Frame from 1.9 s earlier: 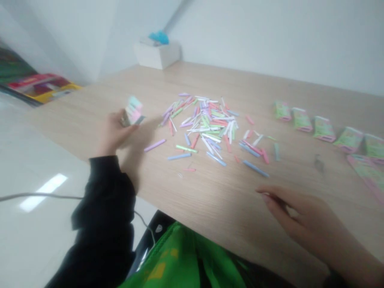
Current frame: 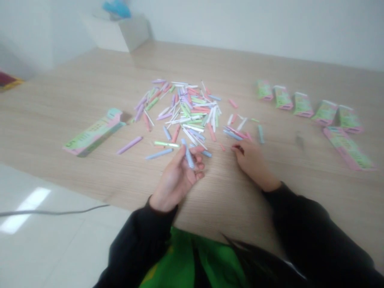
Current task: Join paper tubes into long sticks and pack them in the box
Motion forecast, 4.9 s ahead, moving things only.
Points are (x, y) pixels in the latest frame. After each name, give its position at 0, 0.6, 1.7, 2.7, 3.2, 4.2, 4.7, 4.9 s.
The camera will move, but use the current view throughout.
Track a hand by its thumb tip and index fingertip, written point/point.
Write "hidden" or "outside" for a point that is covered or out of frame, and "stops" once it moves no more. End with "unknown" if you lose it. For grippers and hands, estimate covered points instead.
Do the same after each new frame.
light blue tube: (188, 156) (201, 162) (206, 166) (206, 171) (205, 164) (177, 169) (177, 167) (179, 166)
left hand: (185, 145)/(201, 150) (195, 152)/(210, 155) (209, 164)/(215, 161) (204, 160)/(211, 161) (200, 156)/(207, 153) (179, 161)/(178, 164) (181, 159)/(178, 162) (181, 155)/(176, 159)
right hand: (234, 148)/(232, 151) (219, 171)/(214, 161) (213, 186)/(208, 185) (225, 174)/(220, 165) (259, 135)/(257, 135) (217, 103)/(211, 104) (211, 104)/(213, 107) (218, 101)/(219, 107)

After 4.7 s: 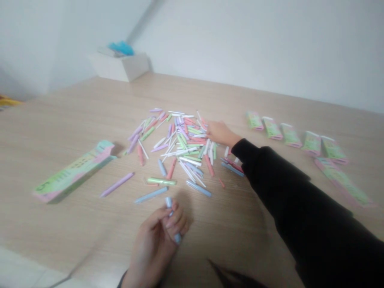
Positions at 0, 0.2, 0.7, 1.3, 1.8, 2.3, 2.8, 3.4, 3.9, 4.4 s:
light blue tube: (173, 220) (175, 218) (205, 221) (213, 218) (214, 219) (213, 221) (210, 223) (212, 224) (214, 225) (212, 218)
thin white pen refill: hidden (211, 130) (254, 235) (316, 286) outside outside outside outside outside outside
left hand: (177, 210)/(174, 213) (178, 202)/(172, 209) (219, 196)/(218, 203) (209, 196)/(213, 210) (207, 200)/(205, 210) (204, 198)/(202, 211) (201, 199)/(200, 212) (203, 202)/(202, 213) (208, 202)/(204, 215) (204, 197)/(201, 211)
right hand: (207, 134)/(209, 137) (214, 134)/(215, 139) (251, 223)/(229, 211) (281, 235)/(262, 248) outside outside (242, 284)/(225, 286) outside/(226, 285) outside/(230, 283) outside

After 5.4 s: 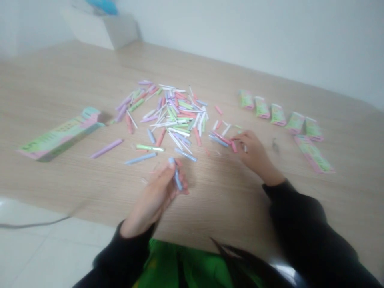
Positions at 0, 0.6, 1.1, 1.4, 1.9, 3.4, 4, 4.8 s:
light blue tube: (176, 175) (174, 179) (175, 179) (179, 177) (185, 185) (109, 175) (112, 179) (115, 180)
left hand: (181, 163)/(182, 168) (180, 172)/(183, 176) (181, 174)/(184, 177) (183, 175)/(187, 180) (191, 187)/(194, 190) (106, 167)/(117, 172) (113, 167)/(124, 173) (116, 172)/(125, 180)
right hand: (239, 144)/(230, 140) (217, 141)/(214, 143) (219, 144)/(217, 145) (218, 154)/(217, 158) (217, 161)/(208, 157) (199, 151)/(189, 150) (174, 126)/(163, 126) (179, 133)/(177, 126)

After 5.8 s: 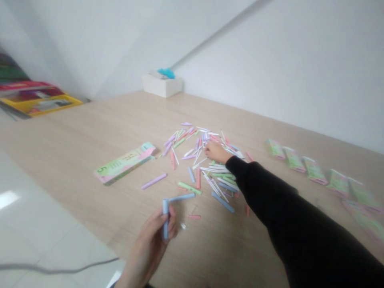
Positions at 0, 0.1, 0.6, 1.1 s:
light blue tube: (166, 219) (167, 221) (212, 237) (234, 262)
small thin blue insert: hidden hidden (232, 238) (258, 274)
left hand: (169, 212)/(174, 220) (173, 213)/(177, 219) (219, 242)/(226, 243) (241, 269)/(248, 283)
right hand: (201, 152)/(202, 147) (201, 152)/(202, 149) (234, 226)/(228, 234) (264, 262)/(264, 275)

